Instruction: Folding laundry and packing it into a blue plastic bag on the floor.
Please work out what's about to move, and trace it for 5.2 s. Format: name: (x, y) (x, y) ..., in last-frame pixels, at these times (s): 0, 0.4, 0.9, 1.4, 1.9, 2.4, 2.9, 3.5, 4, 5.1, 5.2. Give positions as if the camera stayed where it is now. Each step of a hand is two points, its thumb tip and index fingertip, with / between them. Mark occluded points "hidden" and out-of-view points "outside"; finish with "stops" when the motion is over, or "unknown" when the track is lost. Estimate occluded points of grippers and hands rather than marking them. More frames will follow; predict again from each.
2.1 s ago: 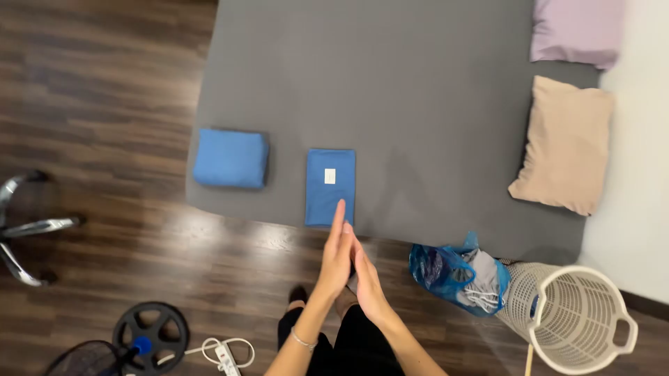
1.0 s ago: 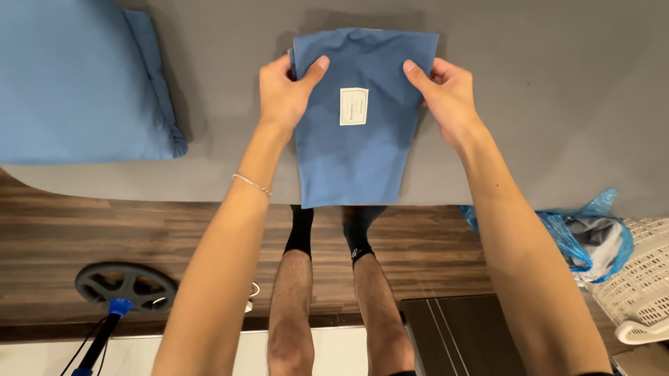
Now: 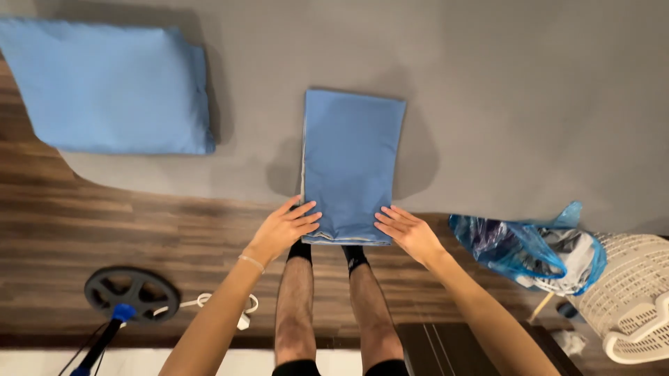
blue pillowcase with white label: (351, 167) (355, 158) (357, 137) (354, 142) (353, 143) (289, 170) outside stops
left hand: (300, 228)/(315, 221) (310, 199)/(311, 178) (311, 114)/(305, 104) (317, 171)/(298, 160) (317, 158)/(301, 156) (230, 183)/(231, 185) (119, 167)/(99, 160) (313, 209)/(311, 181) (495, 244)/(484, 205) (582, 271)/(579, 238) (561, 264)/(570, 232)
right hand: (395, 232)/(377, 219) (402, 204)/(401, 195) (408, 120)/(404, 123) (402, 130)/(405, 129) (393, 150)/(391, 154) (327, 175)/(326, 174) (232, 168)/(251, 161) (325, 203)/(319, 186) (500, 239)/(481, 207) (562, 282)/(551, 271) (539, 270)/(534, 264)

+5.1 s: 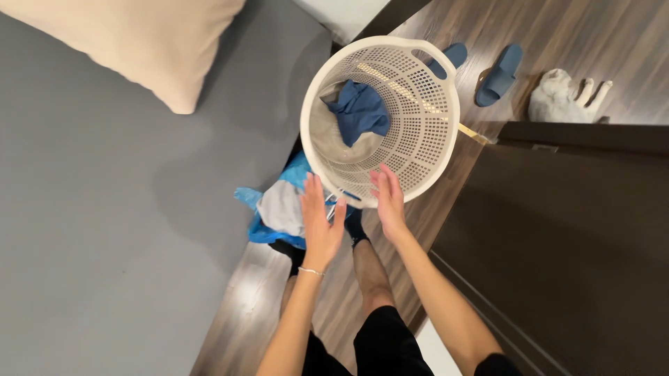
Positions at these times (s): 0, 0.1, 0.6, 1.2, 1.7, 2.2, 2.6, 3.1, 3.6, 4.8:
blue pillowcase with grey back: (359, 111) (359, 111) (359, 111) (332, 156) outside hidden hidden hidden hidden hidden
left hand: (340, 200)/(316, 175) (344, 194)/(317, 167) (331, 173)/(314, 156) (358, 212)/(305, 181) unknown
right hand: (383, 176)/(380, 165) (380, 168)/(382, 157) (377, 117)/(378, 110) (367, 210)/(363, 193) outside unknown

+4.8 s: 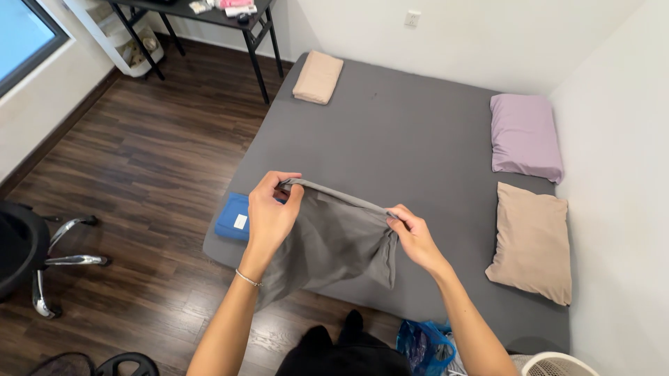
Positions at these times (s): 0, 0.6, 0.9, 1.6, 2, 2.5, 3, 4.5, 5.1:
blue pillowcase with grey back: (329, 238) (310, 199) (303, 182) (295, 192) (319, 212) (318, 222) (330, 203) (359, 208) (339, 208)
left hand: (298, 185)/(297, 175) (267, 138)/(272, 133) (248, 124)/(252, 113) (320, 168)/(329, 153) (320, 168)/(323, 161) (334, 180)/(339, 170) (336, 183)/(342, 175) (302, 213)/(305, 213) (273, 171)/(274, 163)
right hand: (388, 219)/(385, 221) (359, 201)/(356, 210) (363, 190)/(367, 191) (324, 173)/(324, 160) (341, 177)/(332, 164) (345, 181)/(348, 179) (347, 186)/(353, 178) (409, 168)/(413, 160) (434, 217)/(433, 211)

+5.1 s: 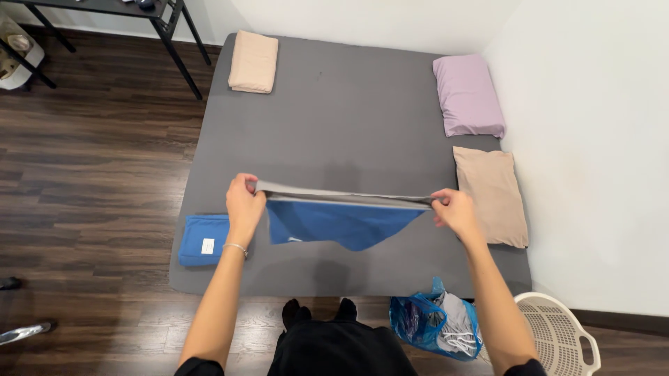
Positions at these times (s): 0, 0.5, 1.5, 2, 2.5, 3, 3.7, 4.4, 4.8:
blue pillowcase with grey back: (340, 217) (332, 214) (328, 206) (322, 160) (334, 188) (339, 245) (345, 262) (345, 264) (344, 239)
left hand: (257, 192)/(256, 182) (251, 190)/(251, 181) (264, 176)/(264, 169) (260, 124)/(260, 119) (275, 201)/(272, 193) (302, 311)/(296, 305) (317, 336)/(312, 322) (307, 343)/(311, 334) (303, 272)/(302, 275)
right hand: (435, 206)/(431, 199) (417, 208)/(420, 209) (406, 182)/(402, 179) (399, 137)/(397, 133) (403, 204)/(402, 197) (402, 301)/(401, 295) (400, 325)/(397, 311) (405, 328)/(400, 320) (399, 267)/(401, 269)

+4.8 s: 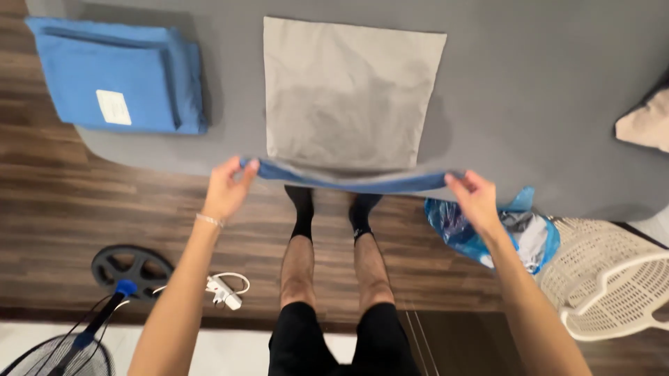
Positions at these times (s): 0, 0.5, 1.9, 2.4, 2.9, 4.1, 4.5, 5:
blue pillowcase with grey back: (349, 110) (336, 81) (323, 72) (337, 70) stops
left hand: (256, 166)/(255, 170) outside/(229, 4) (246, 121)/(236, 114) (265, 82)/(254, 59) (293, 29)/outside (339, 51)/(330, 17) (305, 56)/(288, 24) (378, 111)/(376, 72)
right hand: (449, 179)/(451, 182) (449, 10)/(442, 33) (404, 122)/(403, 131) (384, 93)/(398, 78) (379, 48)/(399, 21) (363, 59)/(373, 29) (408, 64)/(424, 37) (414, 46)/(427, 39)

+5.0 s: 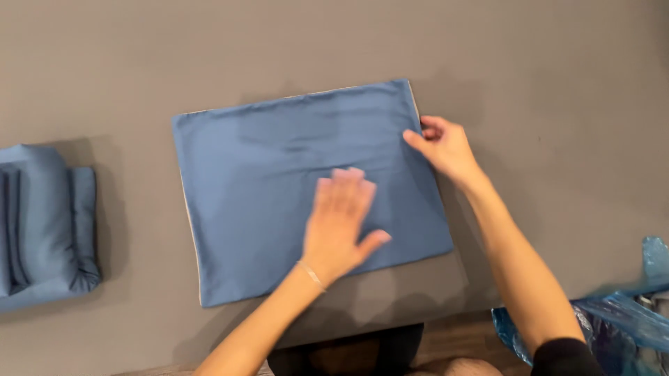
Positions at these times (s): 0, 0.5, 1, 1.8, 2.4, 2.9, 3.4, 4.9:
blue pillowcase with grey back: (308, 190) (300, 190) (295, 186) (262, 191) (266, 185) (265, 179) (265, 179) (263, 223)
left hand: (386, 235)/(367, 183) (429, 255)/(429, 235) (402, 269)/(400, 254) (226, 276)/(233, 265) (220, 268)/(211, 266) (199, 130)/(175, 130) (195, 143)/(194, 133) (197, 211)/(185, 198)
right hand: (408, 135)/(419, 121) (396, 78)/(399, 90) (385, 33)/(391, 44) (216, 101)/(219, 84) (270, 86)/(281, 66) (272, 102)/(295, 90) (270, 125)/(282, 124) (325, 227)/(298, 226)

